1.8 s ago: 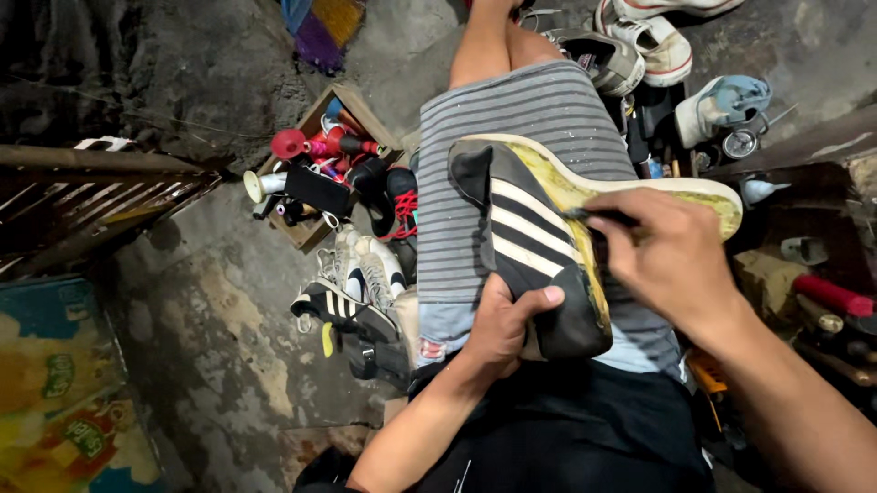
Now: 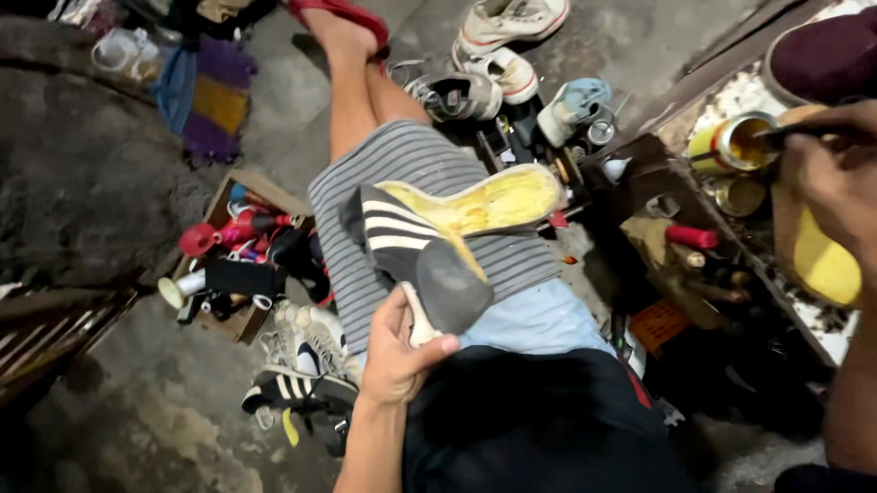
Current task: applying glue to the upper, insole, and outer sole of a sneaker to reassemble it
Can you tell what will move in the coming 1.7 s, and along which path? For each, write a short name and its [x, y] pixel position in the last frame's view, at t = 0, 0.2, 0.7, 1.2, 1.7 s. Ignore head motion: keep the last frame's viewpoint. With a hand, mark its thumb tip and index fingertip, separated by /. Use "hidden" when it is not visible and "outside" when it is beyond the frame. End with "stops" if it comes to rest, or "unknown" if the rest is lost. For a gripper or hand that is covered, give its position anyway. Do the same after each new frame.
black sneaker with white stripes and peeled sole: [436, 246] [432, 243] [427, 245] [424, 245] [410, 246]
small dark glue brush: [795, 131] [763, 132] [796, 133] [770, 173] [439, 257]
left hand: [453, 339]/[436, 279] [444, 328]/[431, 284] [429, 326]/[418, 288] [428, 328]/[412, 284] [411, 331]/[400, 275]
right hand: [801, 138]/[804, 125] [768, 134]/[769, 119] [822, 123]/[835, 111] [774, 178]/[744, 212] [451, 260]/[444, 252]

